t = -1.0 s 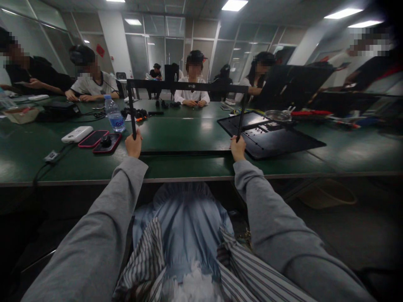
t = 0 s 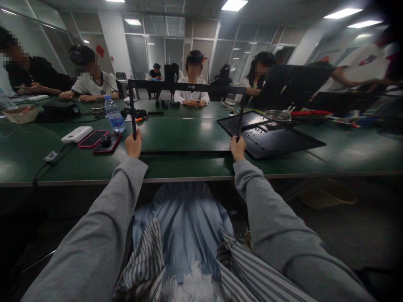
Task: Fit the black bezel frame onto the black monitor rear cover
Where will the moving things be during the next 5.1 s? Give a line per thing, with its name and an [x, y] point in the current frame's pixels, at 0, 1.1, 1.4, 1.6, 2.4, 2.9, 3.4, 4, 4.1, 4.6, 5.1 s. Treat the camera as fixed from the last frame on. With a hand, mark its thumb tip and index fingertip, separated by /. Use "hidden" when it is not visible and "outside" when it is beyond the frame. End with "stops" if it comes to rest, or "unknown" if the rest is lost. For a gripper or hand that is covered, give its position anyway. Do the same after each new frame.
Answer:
black monitor bezel frame: [187, 119] [187, 117] [187, 117] [187, 118] [187, 118] [187, 118] [186, 119] [186, 119] [186, 122] [190, 116] [184, 134]
left hand: [139, 129]/[142, 140] [137, 129]/[141, 140] [137, 129]/[141, 140] [137, 129]/[141, 140] [137, 129]/[141, 140] [138, 130]/[141, 140] [139, 129]/[142, 140] [138, 129]/[141, 140] [139, 129]/[142, 140] [138, 129]/[141, 140] [144, 140]/[143, 144]
right hand: [235, 131]/[232, 137] [234, 131]/[232, 138] [234, 131]/[232, 138] [234, 131]/[232, 137] [235, 131]/[232, 137] [233, 132]/[232, 137] [233, 131]/[232, 135] [232, 131]/[231, 136] [232, 132]/[231, 137] [238, 133]/[236, 136] [229, 142]/[232, 142]

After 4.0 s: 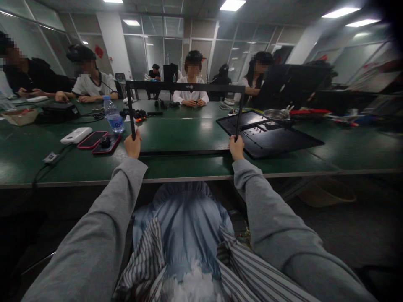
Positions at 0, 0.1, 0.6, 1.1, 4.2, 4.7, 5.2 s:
black monitor bezel frame: [185, 119] [185, 122] [189, 116] [184, 134] [196, 108] [195, 112] [192, 120]
black monitor rear cover: [266, 133] [266, 133] [266, 133] [266, 133] [227, 130] [191, 124] [192, 125]
left hand: [137, 129]/[140, 140] [139, 129]/[141, 141] [137, 130]/[141, 140] [144, 140]/[143, 144] [158, 133]/[155, 133] [165, 133]/[163, 131] [163, 139]/[161, 137]
right hand: [231, 131]/[230, 136] [231, 132]/[230, 136] [237, 133]/[235, 135] [229, 142]/[231, 141] [249, 145]/[261, 133] [239, 121]/[235, 124] [228, 128]/[229, 124]

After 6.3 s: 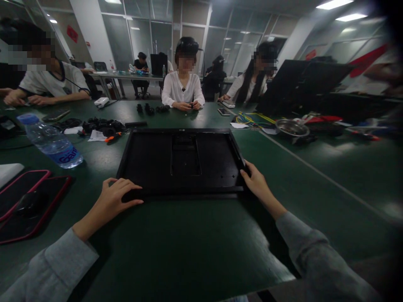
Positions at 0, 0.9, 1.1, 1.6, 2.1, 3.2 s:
left hand: [140, 201]/[140, 189] [125, 177]/[117, 166] [123, 177]/[120, 171] [123, 179]/[121, 172] [124, 180]/[120, 173] [126, 181]/[119, 173]
right hand: [241, 169]/[241, 159] [236, 161]/[235, 152] [236, 162]/[234, 153] [240, 163]/[240, 155] stops

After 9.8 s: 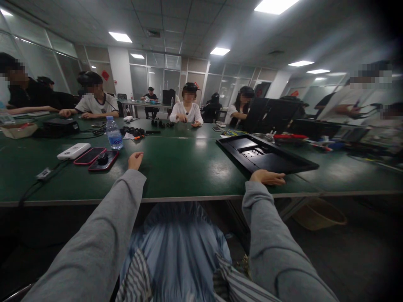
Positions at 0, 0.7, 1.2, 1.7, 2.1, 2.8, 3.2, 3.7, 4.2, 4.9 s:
black monitor bezel frame: [258, 152] [227, 136] [182, 134] [184, 142] [184, 142] [184, 150] stops

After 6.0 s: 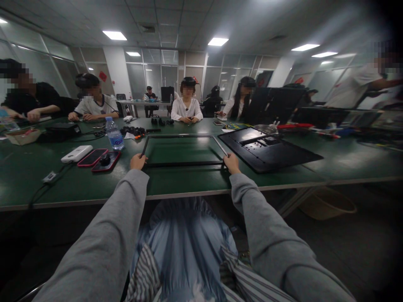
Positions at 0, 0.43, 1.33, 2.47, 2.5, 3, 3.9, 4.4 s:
black monitor bezel frame: [184, 149] [184, 151] [185, 151] [186, 152] [186, 152] [186, 147] [187, 130] [188, 139]
black monitor rear cover: [266, 149] [266, 149] [266, 149] [266, 149] [266, 149] [232, 145] [188, 140] [188, 142]
left hand: [144, 157]/[146, 158] [143, 153]/[145, 153] [149, 155]/[149, 155] [160, 166]/[158, 164] [160, 166]/[158, 164] [159, 162]/[156, 161] [159, 148]/[155, 146] [165, 150]/[162, 148]

